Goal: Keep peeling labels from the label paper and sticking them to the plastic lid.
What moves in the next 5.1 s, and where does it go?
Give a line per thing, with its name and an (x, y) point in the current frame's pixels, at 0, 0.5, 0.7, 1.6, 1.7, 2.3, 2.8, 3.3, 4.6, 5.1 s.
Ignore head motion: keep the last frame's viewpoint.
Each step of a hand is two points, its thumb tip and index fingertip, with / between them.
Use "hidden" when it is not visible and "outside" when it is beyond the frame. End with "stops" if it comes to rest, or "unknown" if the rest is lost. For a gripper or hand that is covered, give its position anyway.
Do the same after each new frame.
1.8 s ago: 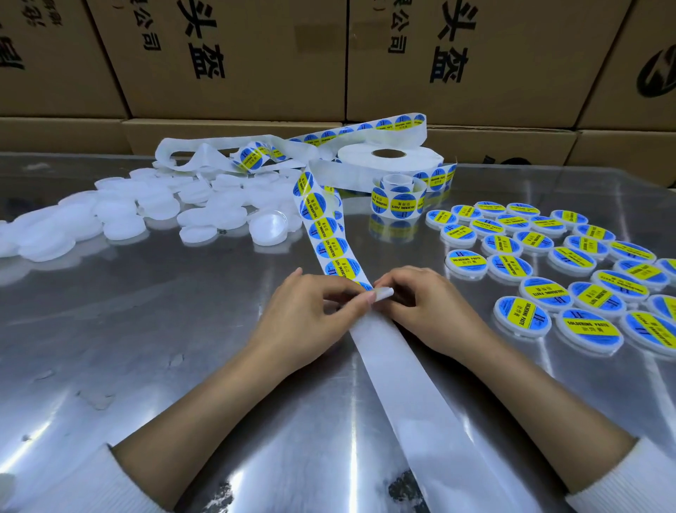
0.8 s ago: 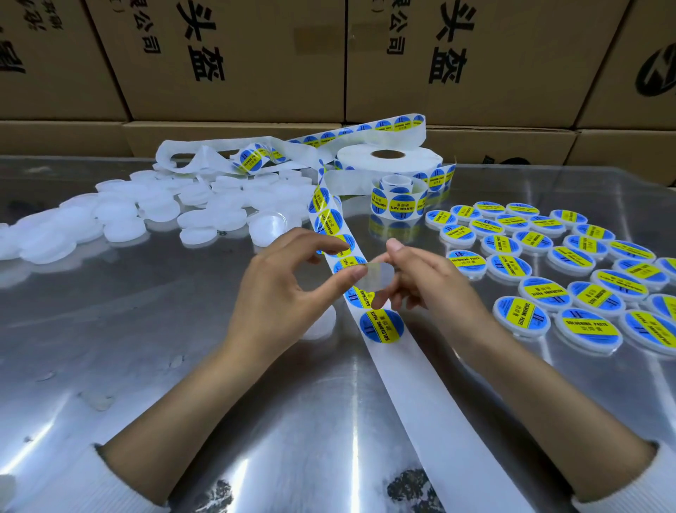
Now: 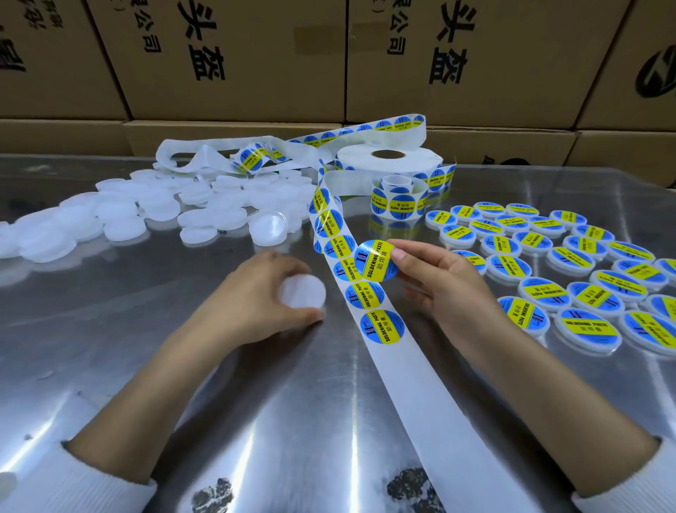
long paper strip of round labels: (381, 326) (381, 326) (381, 326) (381, 326) (381, 326) (381, 326) (381, 326) (381, 326) (377, 315) (374, 310)
round blue and yellow label: (376, 260) (363, 271) (359, 280) (355, 279) (355, 280) (379, 290) (368, 261) (410, 279) (460, 264) (460, 264)
round white plastic lid: (302, 294) (345, 278) (353, 280) (353, 281) (353, 282) (378, 291) (368, 263) (410, 282) (459, 267) (459, 267)
round blue and yellow label: (381, 326) (381, 326) (381, 326) (381, 326) (381, 326) (381, 326) (381, 326) (381, 326) (377, 316) (372, 308)
left hand: (327, 309)/(319, 266) (367, 304)/(354, 224) (374, 309)/(354, 217) (383, 306)/(343, 205) (383, 307)/(345, 205) (411, 324)/(380, 222) (358, 301)/(390, 285) (308, 267)/(286, 220) (325, 291)/(325, 257) (353, 315)/(368, 295)
right hand: (388, 256)/(381, 247) (383, 267)/(366, 271) (374, 274)/(366, 280) (366, 271)/(370, 263) (366, 272)/(373, 229) (391, 232)/(355, 281) (382, 249)/(369, 289) (420, 261)/(435, 252) (358, 324)/(356, 275) (358, 311)/(351, 280)

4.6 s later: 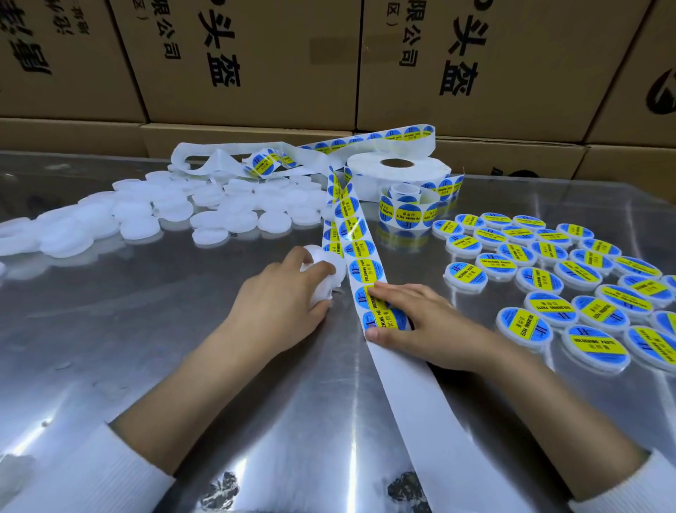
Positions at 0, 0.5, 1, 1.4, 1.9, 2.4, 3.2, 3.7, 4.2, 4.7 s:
round blue and yellow label: (383, 320) (379, 312) (387, 323) (380, 320) (380, 310) (343, 263) (370, 292) (385, 272) (378, 270) (370, 282)
round white plastic lid: hidden (302, 273) (302, 273) (302, 273) (302, 273) (302, 273) (302, 273) (306, 277) (341, 273) (370, 282)
round blue and yellow label: (371, 296) (373, 298) (375, 300) (369, 294) (367, 293) (372, 298) (384, 312) stops
left hand: (332, 295)/(333, 262) (358, 319)/(374, 301) (380, 329)/(383, 317) (390, 344)/(384, 313) (378, 312)/(382, 320) (325, 249)/(333, 249) (359, 266)/(344, 246) (328, 287)/(297, 248) (351, 298)/(346, 244) (377, 307)/(369, 237)
right hand: (364, 328)/(363, 280) (364, 316)/(358, 285) (365, 343)/(361, 284) (383, 354)/(366, 294) (371, 325)/(366, 305) (371, 330)/(380, 269) (372, 262)/(351, 299) (393, 262)/(384, 276) (391, 265)/(386, 277) (381, 272)/(385, 289)

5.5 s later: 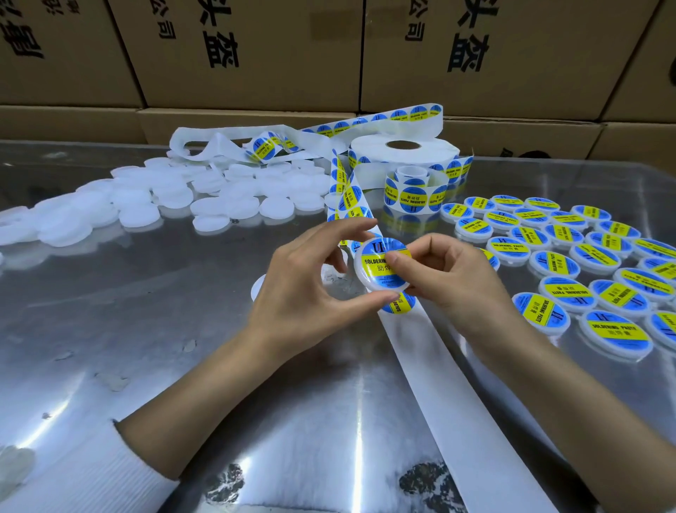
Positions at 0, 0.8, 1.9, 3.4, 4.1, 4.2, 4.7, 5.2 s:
long paper strip of round labels: (405, 319) (405, 319) (405, 319) (403, 318) (394, 299) (396, 300) (395, 309) (406, 316)
round blue and yellow label: (384, 263) (395, 260) (396, 265) (474, 258) stops
round white plastic lid: (381, 265) (395, 263) (396, 268) (474, 261) stops
round blue and yellow label: (398, 303) (398, 303) (398, 303) (401, 314) (394, 292) (379, 291) (355, 226) (379, 255)
round white plastic lid: (318, 244) (318, 244) (318, 244) (319, 241) (330, 266) stops
round blue and yellow label: hidden hidden hidden (384, 282) (373, 261) (372, 262) (376, 269) (391, 283)
round white plastic lid: (331, 258) (331, 258) (331, 258) (330, 277) (334, 287) (335, 290) (339, 304) (339, 304)
left hand: (396, 292)/(374, 223) (407, 296)/(384, 227) (374, 295)/(398, 289) (347, 283)/(333, 246) (388, 304)/(390, 286) (382, 292)/(387, 286) (338, 224)/(341, 218) (367, 252)/(354, 236)
right hand: (384, 255)/(394, 265) (376, 264)/(372, 248) (416, 231)/(417, 289) (396, 343)/(375, 286) (379, 301)/(369, 267) (379, 302)/(374, 256) (381, 271)/(396, 232) (391, 240)/(378, 277)

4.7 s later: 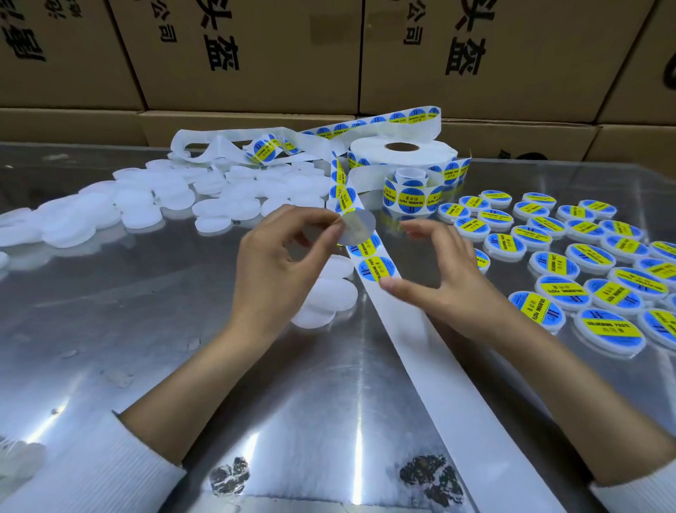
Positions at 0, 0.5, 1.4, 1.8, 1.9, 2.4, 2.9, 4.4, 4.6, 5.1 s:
round blue and yellow label: (356, 226) (379, 254) (400, 247) (386, 257) (382, 263) (382, 268) (384, 268) (383, 286) (374, 292) (378, 289)
round white plastic lid: (336, 268) (336, 268) (327, 264) (365, 264) (372, 267) (379, 270) (381, 270) (381, 287) stops
round blue and yellow label: (376, 269) (391, 282) stops
left hand: (339, 224)/(342, 219) (367, 252)/(355, 236) (317, 257)/(319, 261) (341, 241)/(350, 255) (346, 242)/(356, 256) (356, 244)/(367, 258) (359, 244)/(370, 259) (420, 307)/(388, 279) (388, 263)/(380, 278) (381, 258)/(387, 272)
right hand: (381, 270)/(395, 232) (391, 240)/(378, 276) (410, 238)/(401, 242) (401, 252)/(394, 258) (399, 256)/(392, 262) (396, 258)/(393, 264) (394, 257)/(389, 264) (391, 235)/(388, 312) (381, 240)/(372, 317) (382, 250)/(379, 307)

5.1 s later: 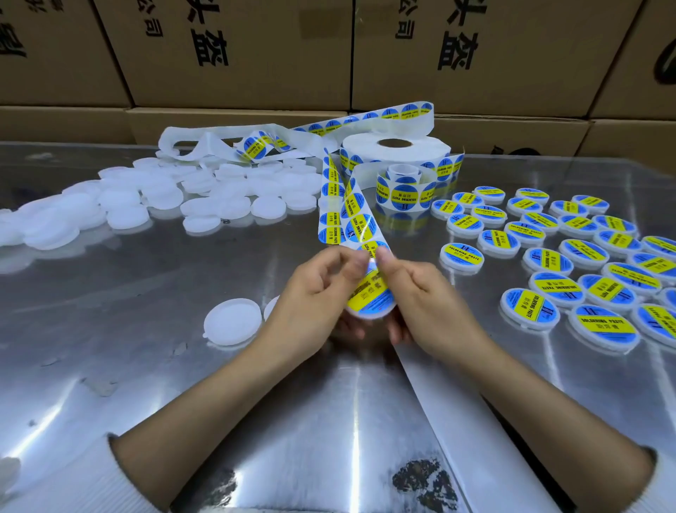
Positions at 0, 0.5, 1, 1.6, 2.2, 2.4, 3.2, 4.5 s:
long paper strip of round labels: (417, 354) (417, 354) (417, 354) (417, 354) (390, 292) (387, 293) (389, 306) (389, 306)
round blue and yellow label: (462, 255) (462, 255) (457, 253) (478, 235) stops
round white plastic lid: (462, 258) (462, 258) (457, 257) (478, 239) stops
round blue and yellow label: (369, 290) (394, 268) (431, 276) (458, 270) (490, 262) stops
round white plastic lid: (369, 292) (393, 270) (431, 280) (458, 273) (490, 265) stops
round blue and yellow label: (384, 282) (384, 282) (384, 282) (384, 282) (374, 283) (363, 279) (347, 239) (388, 254)
left hand: (372, 257)/(379, 271) (348, 250)/(372, 260) (353, 299)/(361, 280) (369, 315)/(363, 282) (375, 305)/(369, 268) (377, 300)/(372, 268) (334, 235)/(337, 235) (353, 331)/(344, 279)
right hand: (374, 248)/(371, 307) (408, 230)/(408, 291) (444, 251)/(470, 254) (440, 265)/(458, 251) (381, 298)/(376, 254) (379, 296)/(369, 262) (404, 277)/(386, 233) (403, 241)/(401, 254)

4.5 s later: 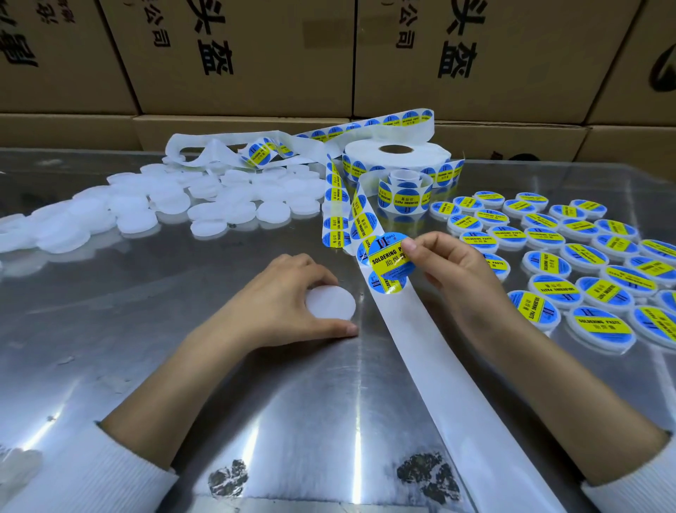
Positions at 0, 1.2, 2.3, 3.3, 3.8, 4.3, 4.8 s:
round blue and yellow label: (494, 265) (494, 265) (494, 265) (494, 265) (494, 265) (505, 261) (519, 262)
round white plastic lid: (494, 269) (494, 269) (494, 269) (494, 269) (494, 269) (505, 263) (519, 265)
round blue and yellow label: (392, 256) (371, 275) (384, 286) (382, 254) (427, 274) (453, 259) (467, 258)
round white plastic lid: (331, 305) (366, 276) (382, 287) (382, 257) (427, 277) (453, 263) (466, 261)
round white plastic lid: hidden hidden hidden hidden (311, 300) (316, 303) (336, 310)
left hand: (357, 331)/(348, 281) (388, 310)/(365, 202) (408, 320)/(388, 220) (373, 283)/(387, 274) (338, 287)/(315, 264) (348, 299)/(326, 269) (343, 263)/(342, 288)
right hand: (406, 244)/(403, 257) (384, 268)/(387, 281) (362, 258)/(376, 320) (392, 240)/(390, 281) (437, 260)/(453, 265) (440, 272)/(454, 260) (386, 293)/(392, 249)

